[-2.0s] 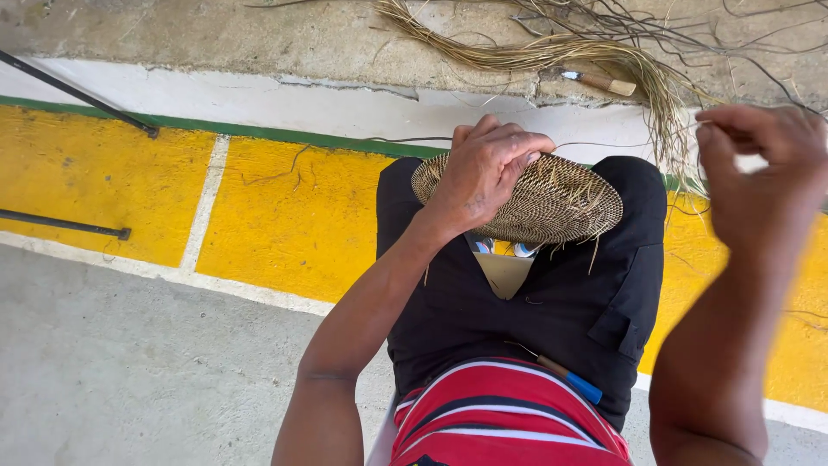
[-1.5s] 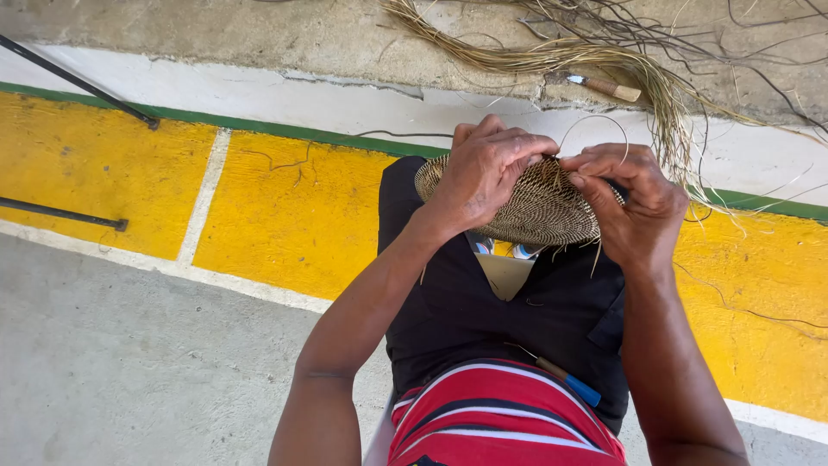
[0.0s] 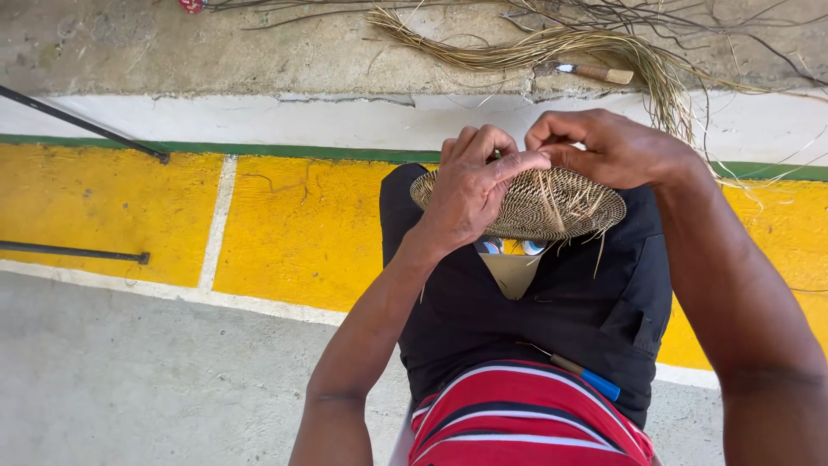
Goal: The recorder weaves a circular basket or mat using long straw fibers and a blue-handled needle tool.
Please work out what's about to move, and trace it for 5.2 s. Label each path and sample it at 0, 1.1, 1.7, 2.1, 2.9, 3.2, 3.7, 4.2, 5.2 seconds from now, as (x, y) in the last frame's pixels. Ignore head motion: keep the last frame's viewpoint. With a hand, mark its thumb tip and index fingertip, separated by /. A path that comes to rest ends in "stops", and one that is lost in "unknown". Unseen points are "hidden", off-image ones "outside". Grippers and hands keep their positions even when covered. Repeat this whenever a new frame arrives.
round woven straw mat: (517, 202) (516, 196) (511, 198) (508, 201) (512, 209) (513, 205) (516, 204) (528, 235) (511, 240)
light straw weaving strand: (546, 188) (538, 101) (574, 103) (569, 117) (529, 165) (526, 129) (522, 152) (518, 190) (539, 191)
left hand: (515, 177)/(549, 162) (518, 156)/(533, 145) (506, 162)/(537, 144) (508, 163)/(539, 142) (508, 190)/(534, 172) (509, 186)/(534, 169) (515, 182)/(535, 171) (468, 244)/(467, 227) (488, 256)/(482, 242)
right hand: (546, 154)/(538, 148) outside/(559, 20) (553, 164)/(561, 152) (545, 170)/(551, 167) (538, 138)/(531, 140) (537, 122)/(529, 112) (522, 87)/(543, 107) (602, 263)/(595, 239) (568, 278)/(579, 252)

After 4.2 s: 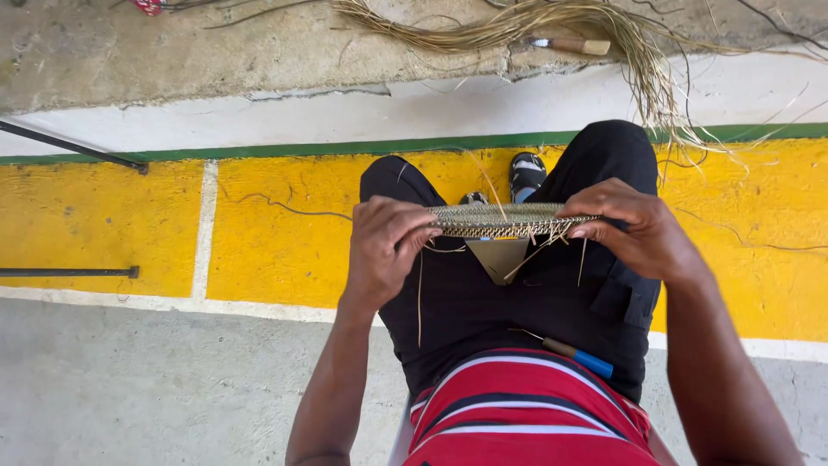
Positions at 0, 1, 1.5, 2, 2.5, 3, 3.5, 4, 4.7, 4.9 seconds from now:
round woven straw mat: (498, 220) (480, 228) (472, 230) (474, 232) (471, 230) (482, 228) (483, 213) (474, 212) (476, 197) (473, 199)
light straw weaving strand: (484, 175) (503, 175) (507, 168) (513, 164) (515, 187) (511, 189) (502, 123) (504, 121) (567, 139) (552, 157)
left hand: (439, 235)/(435, 219) (459, 247)/(451, 234) (445, 239)/(435, 225) (450, 239)/(436, 227) (459, 273)/(450, 259) (477, 252)/(472, 230) (497, 204)/(494, 185) (494, 191)/(490, 184) (486, 169)/(530, 152) (482, 171)/(527, 152)
right hand: (574, 240)/(566, 217) (540, 261)/(548, 234) (530, 241)/(515, 234) (537, 243)/(515, 226) (512, 244)/(532, 236) (537, 243)/(548, 225) (538, 203)/(551, 194) (530, 155)/(525, 159) (557, 209)/(572, 193) (535, 195)/(542, 190)

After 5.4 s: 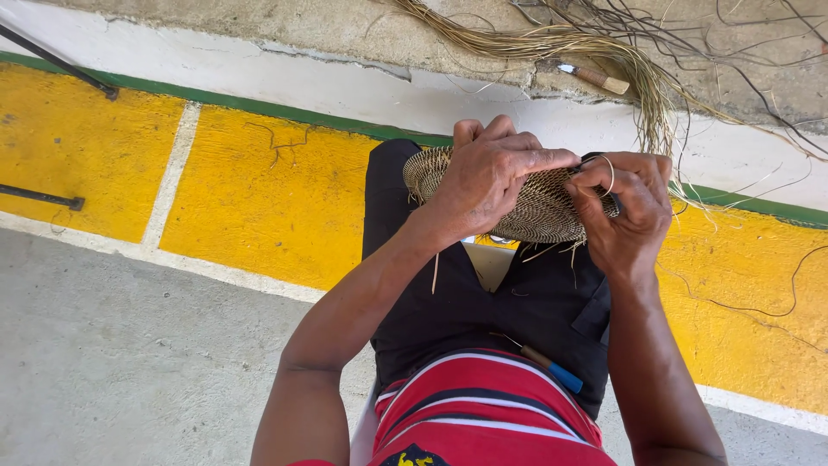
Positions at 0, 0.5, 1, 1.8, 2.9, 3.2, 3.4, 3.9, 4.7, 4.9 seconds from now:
light straw weaving strand: (609, 168) (582, 186) (564, 120) (599, 149) (576, 177) (552, 176) (579, 114) (551, 135) (579, 148) (593, 131)
left hand: (523, 168)/(574, 159) (533, 172)/(577, 166) (536, 167)/(569, 150) (530, 168)/(567, 148) (531, 171)/(569, 154) (534, 174)/(569, 160) (537, 171)/(570, 158) (538, 161)/(554, 152) (530, 151)/(563, 135) (525, 150)/(565, 135)
right hand: (565, 183)/(580, 180) (583, 181)/(583, 171) (635, 63)/(631, 72) (633, 139)/(623, 141) (573, 180)/(575, 162) (560, 152)/(553, 150) (614, 65)/(618, 78) (558, 90)/(587, 121) (571, 191)/(584, 171) (579, 164)/(591, 158)

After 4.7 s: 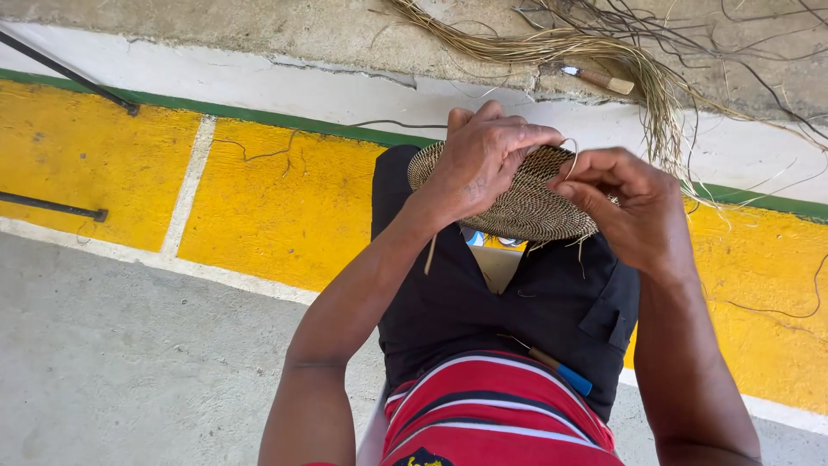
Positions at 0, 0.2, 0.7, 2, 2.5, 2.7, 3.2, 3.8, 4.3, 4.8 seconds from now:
light straw weaving strand: (574, 149) (588, 132) (588, 128) (558, 105) (554, 139) (558, 141) (560, 163) (568, 142) (557, 158) (548, 135)
left hand: (527, 153)/(559, 136) (523, 152)/(561, 137) (523, 152)/(560, 137) (527, 152)/(555, 142) (525, 155)/(543, 151) (524, 154)/(555, 144) (521, 152)/(552, 145) (525, 153)/(553, 144) (527, 159)/(562, 145) (529, 150)/(542, 142)
right hand: (568, 191)/(580, 171) (575, 164)/(586, 159) (576, 157)/(594, 149) (586, 81)/(583, 87) (572, 92)/(588, 128) (581, 107)/(583, 142) (559, 191)/(561, 181) (556, 167)/(571, 165) (562, 138)/(554, 129) (552, 116)/(549, 125)

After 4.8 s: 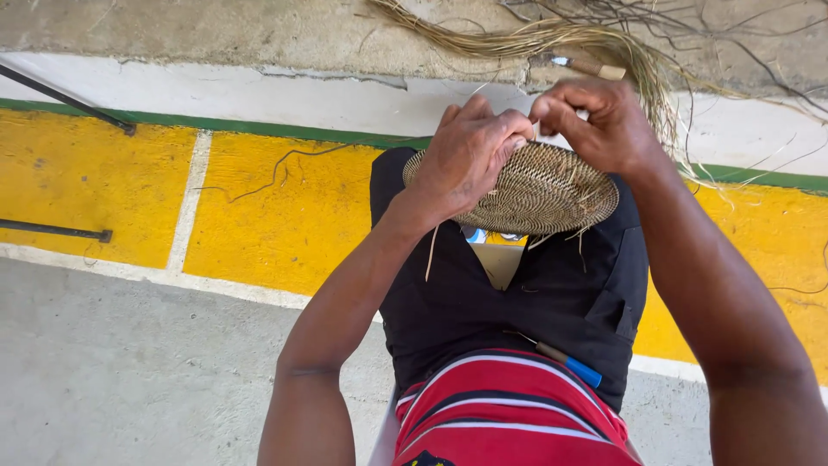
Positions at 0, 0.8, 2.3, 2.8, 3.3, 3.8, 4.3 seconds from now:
round woven straw mat: (511, 186) (508, 183) (530, 208) (523, 214) (513, 213) (502, 210) (503, 210)
blue-handled needle tool: (565, 360) (565, 360) (559, 265) (572, 278) (563, 365) stops
light straw weaving strand: (537, 132) (563, 118) (562, 182) (573, 177) (585, 171) stops
left hand: (519, 148)/(530, 139) (511, 142)/(532, 128) (535, 206)/(557, 177) (527, 212)/(554, 187) (536, 172)/(564, 159) (542, 173)/(568, 156) (542, 180)/(566, 159)
right hand: (539, 113)/(538, 122) (572, 221)/(572, 220) (581, 237)/(557, 211) (588, 253)/(554, 226) (636, 249)/(630, 231) (623, 195)/(621, 178) (574, 194)/(580, 187)

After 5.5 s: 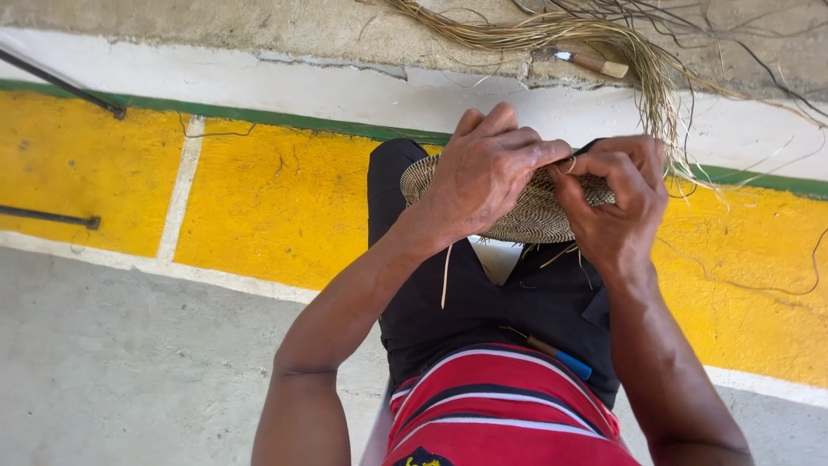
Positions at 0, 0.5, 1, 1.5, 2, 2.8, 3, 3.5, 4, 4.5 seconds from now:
light straw weaving strand: (571, 162) (560, 160) (542, 134) (564, 120) (554, 146) (564, 146) (570, 145) (579, 148) (574, 123) hidden
left hand: (541, 171)/(567, 152) (528, 168)/(565, 152) (535, 147)/(542, 138) (529, 157)/(548, 154) (542, 151)/(550, 149) (539, 145)/(561, 136) (545, 148)/(569, 141) (545, 146)/(575, 141) (548, 151)/(575, 138) (537, 153)/(568, 141)
right hand: (560, 170)/(582, 172) (557, 140)/(546, 135) (546, 96)/(567, 119) (585, 79)/(586, 97) (559, 112)/(592, 138) (571, 170)/(568, 147) (578, 173)/(589, 153) (589, 171)/(593, 153) (581, 139)/(583, 116) (583, 105)/(573, 100)

